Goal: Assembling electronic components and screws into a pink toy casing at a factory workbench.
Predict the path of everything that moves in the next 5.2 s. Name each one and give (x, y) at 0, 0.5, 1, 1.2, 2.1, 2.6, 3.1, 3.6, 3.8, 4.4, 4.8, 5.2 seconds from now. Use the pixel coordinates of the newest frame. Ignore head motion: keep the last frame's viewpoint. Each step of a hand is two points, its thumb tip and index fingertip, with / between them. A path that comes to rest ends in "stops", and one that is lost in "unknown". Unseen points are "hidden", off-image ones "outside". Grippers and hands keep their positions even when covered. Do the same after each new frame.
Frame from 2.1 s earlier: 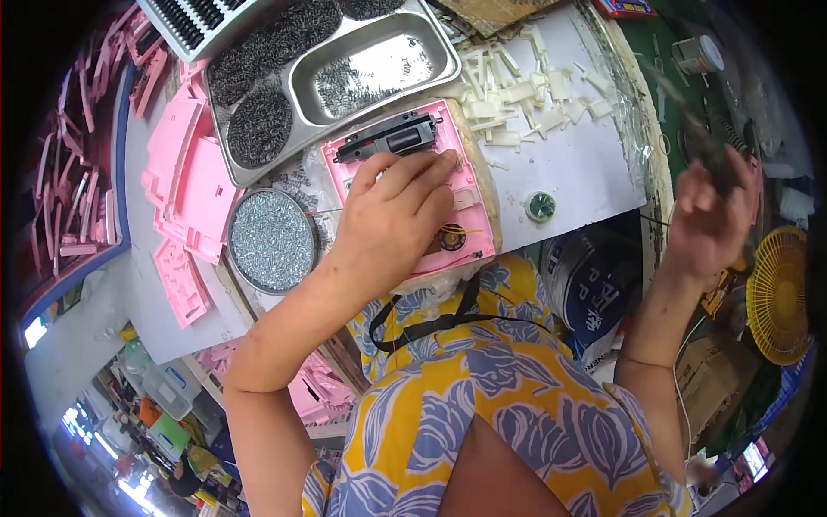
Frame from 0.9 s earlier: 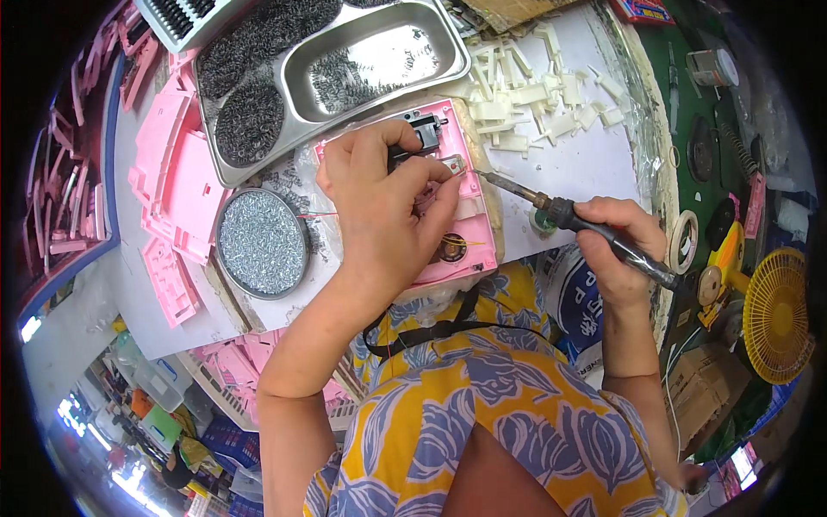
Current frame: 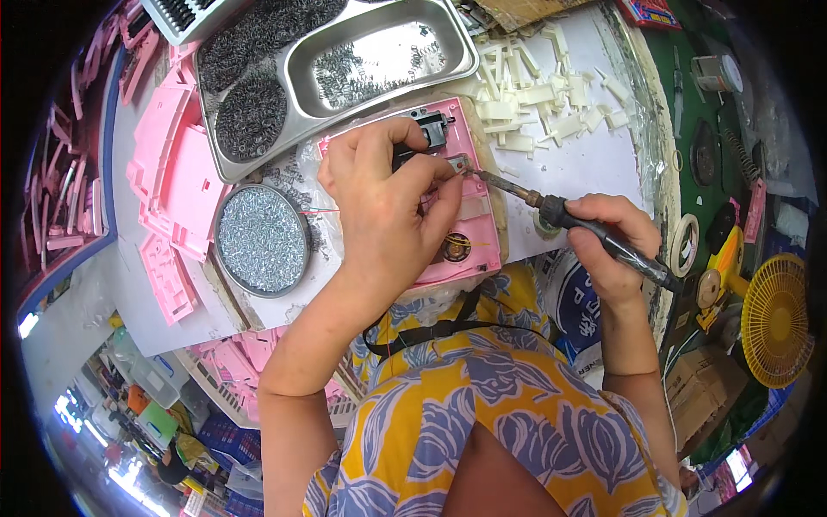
black-handled soldering iron: (572, 218) (590, 214) (590, 206) (587, 207) (574, 208) (597, 204) (618, 192) (452, 112) (427, 108) (514, 133) (549, 195) (519, 210)
left hand: (447, 186)/(442, 175) (448, 184)/(440, 172) (449, 180)/(442, 172) (451, 176)/(442, 172) (454, 176)/(448, 163) (459, 168)/(450, 160) (355, 221)/(348, 207) (399, 175)/(402, 169) (398, 175)/(403, 167) (392, 175)/(387, 177) (398, 172)/(385, 172) (397, 172)/(380, 176)
right hand: (565, 235)/(570, 206) (588, 233)/(594, 200) (588, 226)/(593, 192) (583, 226)/(589, 192) (568, 226)/(572, 195) (596, 223)/(604, 191) (620, 214)/(627, 177) (443, 164)/(414, 87) (421, 156)/(382, 86) (483, 183)/(482, 117) (540, 222)/(558, 185) (507, 228)/(514, 199)

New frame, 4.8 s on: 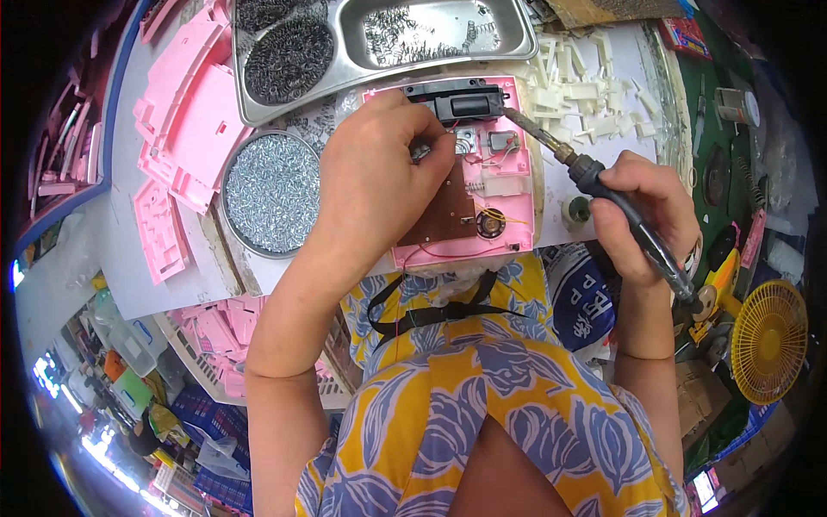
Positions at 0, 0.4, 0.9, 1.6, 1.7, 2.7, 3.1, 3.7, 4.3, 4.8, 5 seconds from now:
black-handled soldering iron: (598, 182) (567, 192) (561, 194) (559, 183) (559, 183) (583, 195) (603, 198) (640, 208) (542, 164) (589, 203) (635, 266)
left hand: (441, 139)/(427, 137) (440, 139)/(422, 140) (444, 139)/(426, 143) (446, 139)/(427, 142) (447, 138)/(427, 141) (445, 136)/(429, 143) (441, 133)/(425, 140) (444, 171)/(434, 154) (482, 208)/(476, 201) (483, 207)/(484, 199) (481, 216)/(486, 206)
right hand: (586, 207)/(608, 173) (551, 208)/(566, 180) (549, 209)/(558, 188) (548, 198)/(557, 175) (548, 197)/(557, 175) (568, 214)/(585, 188) (589, 216)/(609, 190) (623, 221)/(646, 196) (518, 196)/(518, 151) (559, 231)/(576, 198) (626, 275)/(636, 250)

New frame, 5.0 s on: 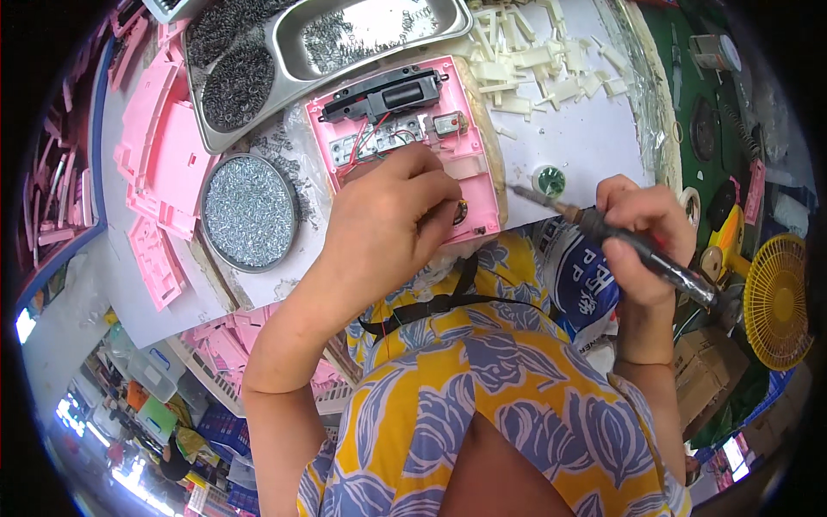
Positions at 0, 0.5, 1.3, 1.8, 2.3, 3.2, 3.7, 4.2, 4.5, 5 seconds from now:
black-handled soldering iron: (614, 235) (577, 238) (594, 240) (592, 234) (581, 243) (616, 251) (775, 226) hidden hidden hidden
left hand: (443, 205)/(446, 193) (445, 204)/(440, 193) (436, 210)/(435, 199) (432, 215)/(447, 197) (437, 220)/(449, 202) (437, 233)/(447, 219) (426, 232)/(436, 217) (329, 174)/(331, 150) (427, 186)/(440, 161) (398, 152)/(408, 134)
right hand: (605, 246)/(613, 218) (562, 252)/(568, 228) (581, 258)/(588, 233) (582, 252)/(590, 224) (569, 260)/(575, 235) (599, 268)/(609, 240) (782, 217)/(781, 218) (573, 234)/(575, 196) (464, 237)/(464, 192) (457, 127)/(487, 122)

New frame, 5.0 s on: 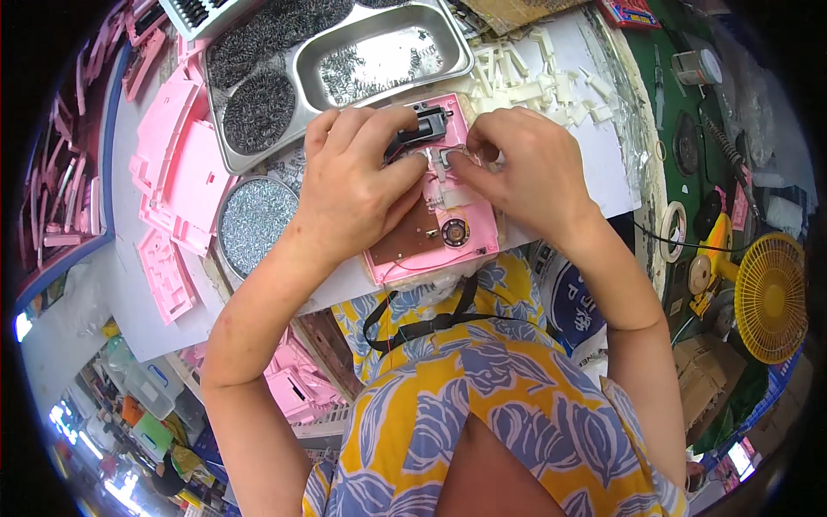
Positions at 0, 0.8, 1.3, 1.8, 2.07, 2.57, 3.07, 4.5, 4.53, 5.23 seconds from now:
left hand: (407, 180)/(416, 164) (412, 183)/(414, 165) (420, 235)/(441, 173) (396, 250)/(425, 183) (392, 261)/(420, 201) (398, 267)/(426, 215) (400, 232)/(427, 171) (388, 249)/(352, 197) (386, 248)/(352, 196) (360, 252)/(341, 210)
right hand: (459, 158)/(485, 152) (473, 173)/(477, 166) (473, 153)/(483, 154) (516, 117)/(520, 120) outside unknown

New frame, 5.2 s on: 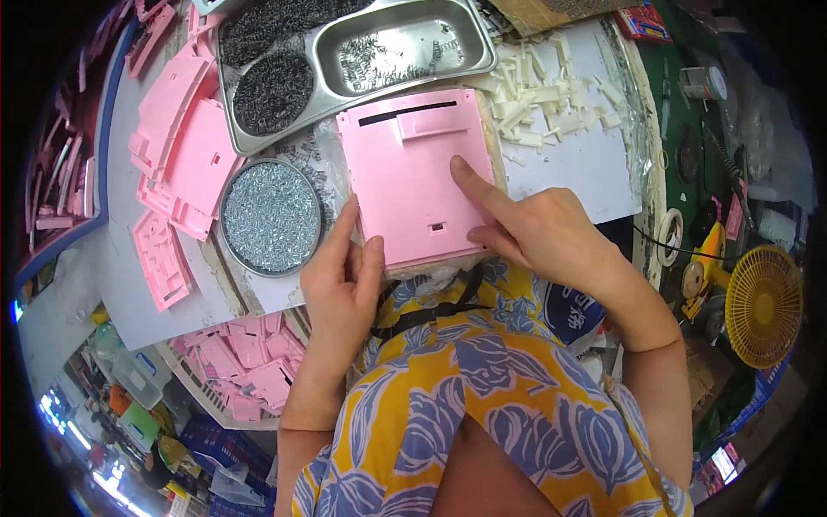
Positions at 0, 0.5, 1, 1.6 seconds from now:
pink slotted casing cover: (417, 177) (398, 189) (373, 191) (373, 191)
left hand: (369, 241)/(351, 197) (301, 221)/(285, 201) (302, 208)/(288, 214) (398, 237)/(392, 229)
right hand: (475, 235)/(459, 165) (511, 192)/(489, 140) unknown

